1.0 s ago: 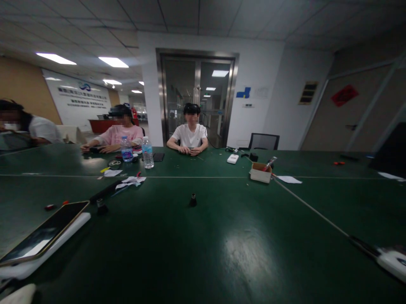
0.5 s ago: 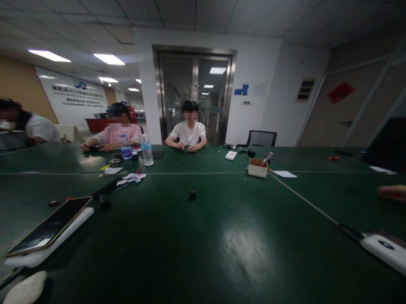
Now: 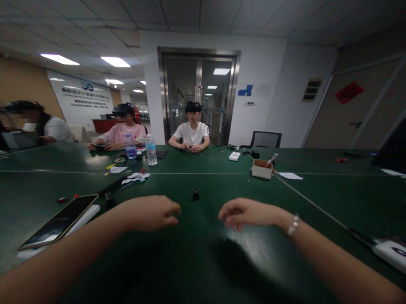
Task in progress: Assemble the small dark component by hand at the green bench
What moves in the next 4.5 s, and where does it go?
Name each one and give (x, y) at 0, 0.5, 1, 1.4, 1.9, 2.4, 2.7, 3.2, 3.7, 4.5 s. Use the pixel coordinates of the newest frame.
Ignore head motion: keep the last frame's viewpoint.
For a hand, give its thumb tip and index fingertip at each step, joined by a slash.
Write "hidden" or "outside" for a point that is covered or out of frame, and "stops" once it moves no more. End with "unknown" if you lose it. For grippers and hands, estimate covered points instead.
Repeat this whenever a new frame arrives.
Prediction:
small black binder clip: (195, 195) (201, 186) stops
left hand: (174, 211)/(175, 204) (203, 186)/(203, 184) (198, 188)/(198, 187) (196, 189)/(198, 186) (196, 189)/(196, 184) (196, 187)/(196, 185) (195, 185)/(195, 185) (195, 190)/(195, 187) (195, 188)/(195, 189) (196, 185)/(195, 192)
right hand: (230, 224)/(223, 220) (196, 196)/(196, 190) (198, 195)/(198, 191) (201, 194)/(198, 186) (201, 190)/(200, 184) stops

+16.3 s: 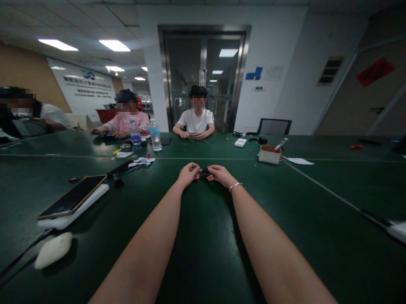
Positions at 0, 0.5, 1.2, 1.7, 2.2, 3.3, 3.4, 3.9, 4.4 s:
left hand: (201, 168)/(200, 168) (201, 170)/(200, 167) (202, 170)/(200, 169) (201, 168)/(200, 169) (201, 170)/(201, 172) (204, 170)/(201, 171) (204, 170)/(202, 170) (204, 171)/(200, 176) (202, 167)/(200, 177)

